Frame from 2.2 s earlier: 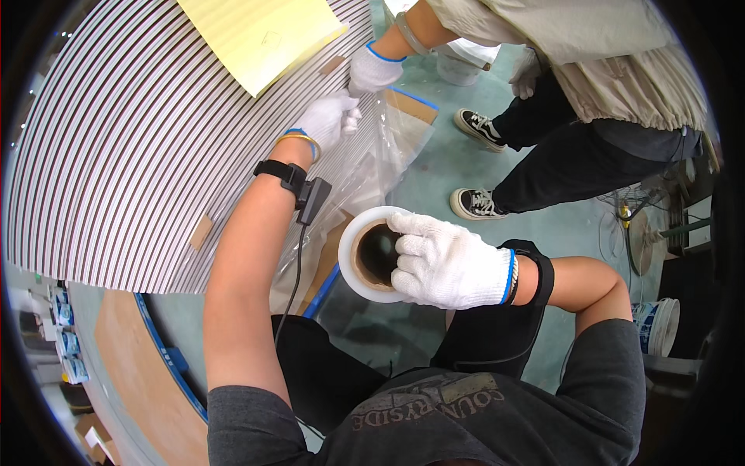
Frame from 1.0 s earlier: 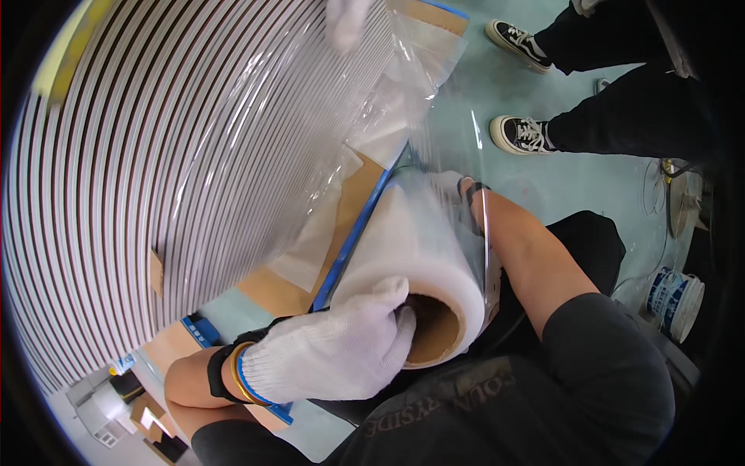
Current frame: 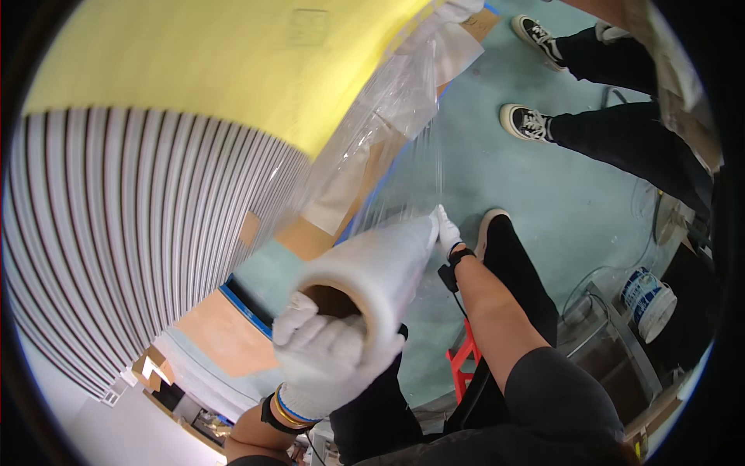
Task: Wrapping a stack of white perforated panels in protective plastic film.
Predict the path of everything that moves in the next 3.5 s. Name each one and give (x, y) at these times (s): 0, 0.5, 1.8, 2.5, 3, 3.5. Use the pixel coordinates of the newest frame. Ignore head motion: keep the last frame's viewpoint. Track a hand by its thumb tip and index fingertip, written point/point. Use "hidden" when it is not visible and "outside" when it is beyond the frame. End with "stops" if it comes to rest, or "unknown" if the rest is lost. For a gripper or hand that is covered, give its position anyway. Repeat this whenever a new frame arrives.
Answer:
roll of clear stretch film: (375, 268) (335, 310) (174, 384) (85, 315) (44, 256) (60, 179)
left hand: (378, 336)/(351, 334) (295, 371)/(265, 368) (171, 408)/(156, 405) (83, 338)/(80, 331) (47, 276)/(43, 268) (25, 192)/(25, 183)
right hand: (429, 210)/(422, 220) (430, 252)/(422, 260) unknown

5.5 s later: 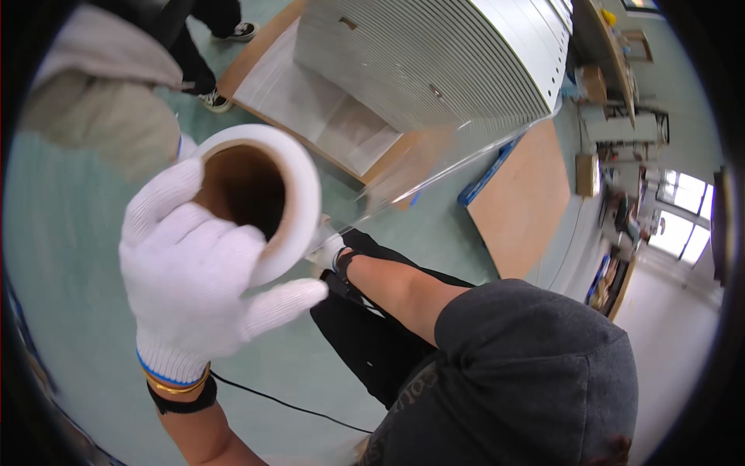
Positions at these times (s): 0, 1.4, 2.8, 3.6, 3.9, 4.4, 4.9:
left hand: (363, 278)/(267, 227) outside outside outside outside outside (501, 1)/outside
right hand: (332, 200)/(315, 203) (565, 9)/(567, 8) unknown

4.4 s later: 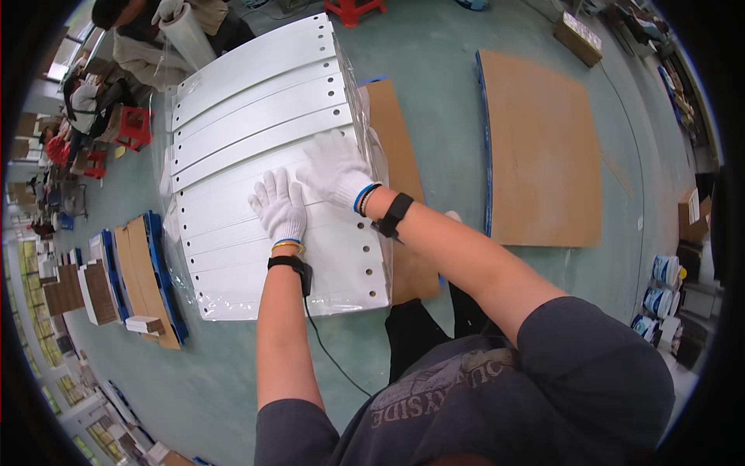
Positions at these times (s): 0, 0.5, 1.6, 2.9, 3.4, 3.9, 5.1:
roll of clear stretch film: (189, 37) (189, 37) (189, 37) (189, 37) (422, 100) (382, 126) (414, 335)
left hand: (294, 186)/(279, 171) (294, 208)/(280, 189) (293, 216)/(276, 200) (290, 206)/(274, 190) (449, 90)/(435, 22) (447, 99)/(423, 70) (342, 359)/(337, 363)
right hand: (299, 173)/(307, 145) (324, 24)/(339, 19) (313, 34)/(329, 28) (407, 126)/(399, 125) (430, 62)/(412, 58) (419, 121)/(403, 127) (493, 281)/(489, 281)

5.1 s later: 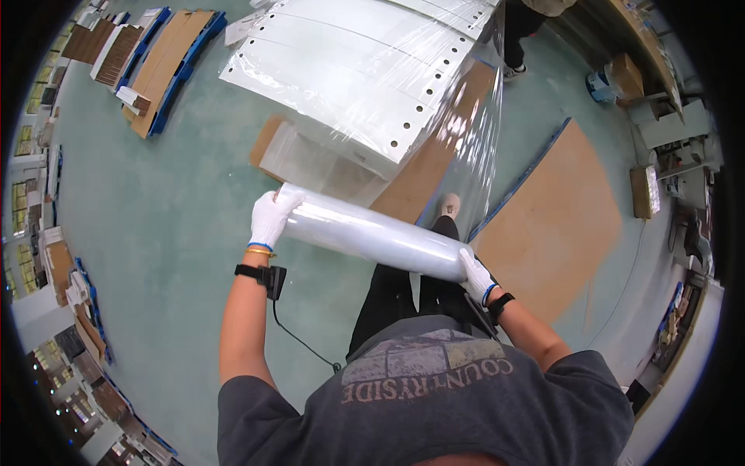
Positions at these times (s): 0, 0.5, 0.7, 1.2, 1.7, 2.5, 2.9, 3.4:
roll of clear stretch film: (372, 233) (385, 195) (372, 185) (373, 188) (384, 186) (401, 181) (399, 187) (408, 178)
left hand: (300, 195)/(287, 203) (318, 167)/(303, 175) (310, 169)/(296, 174) (320, 177)/(304, 181) (320, 193)/(308, 201) (324, 195)/(315, 205) (321, 200)/(316, 210) (326, 202)/(321, 208)
right hand: (464, 251)/(456, 255) (414, 233)/(421, 234) (319, 192)/(315, 186) (327, 158)/(333, 156) (313, 126)/(320, 127) (328, 185)/(332, 179) (277, 150)/(277, 144) (356, 169)/(347, 160)

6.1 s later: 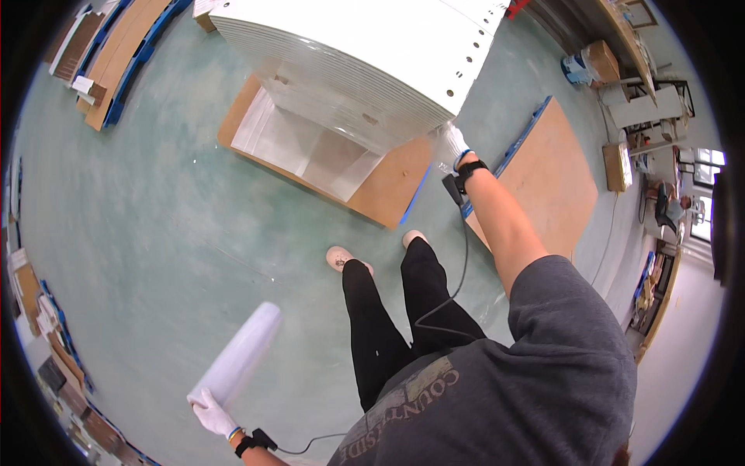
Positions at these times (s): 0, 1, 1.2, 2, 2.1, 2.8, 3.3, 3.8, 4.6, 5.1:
roll of clear stretch film: (236, 355) (170, 264) (141, 226) (100, 59) (118, 27) outside outside outside outside outside
left hand: (203, 392)/(190, 400) (137, 283)/(126, 297) (109, 248)/(98, 260) unknown
right hand: (429, 135)/(430, 120) (336, 134)/(343, 136) (343, 177)/(339, 172) (234, 53)/(246, 35) (259, 20)/(286, 6) outside outside outside outside outside

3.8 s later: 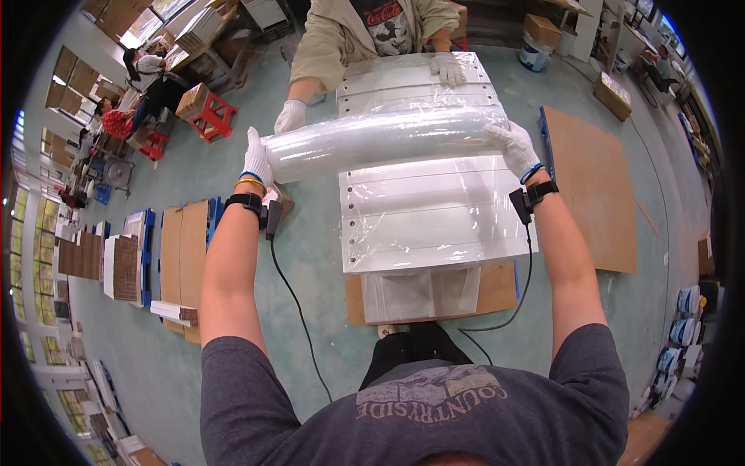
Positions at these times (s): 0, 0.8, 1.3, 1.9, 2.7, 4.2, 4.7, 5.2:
roll of clear stretch film: (384, 140) (383, 140) (383, 132) (390, 123) (417, 180) (431, 287) (436, 282) (435, 293)
left hand: (249, 128)/(280, 137) (254, 135)/(281, 137) (252, 124)/(282, 136) (257, 105)/(283, 119) (293, 171)/(297, 173) (354, 277)/(353, 279) (354, 279)/(353, 282) (347, 277)/(345, 278)
right hand: (488, 129)/(487, 118) (481, 122)/(481, 114) (474, 106)/(472, 108) (480, 107)/(477, 106) (523, 159)/(514, 168) (499, 270)/(508, 270) (521, 267)/(516, 261) (504, 279)/(502, 290)

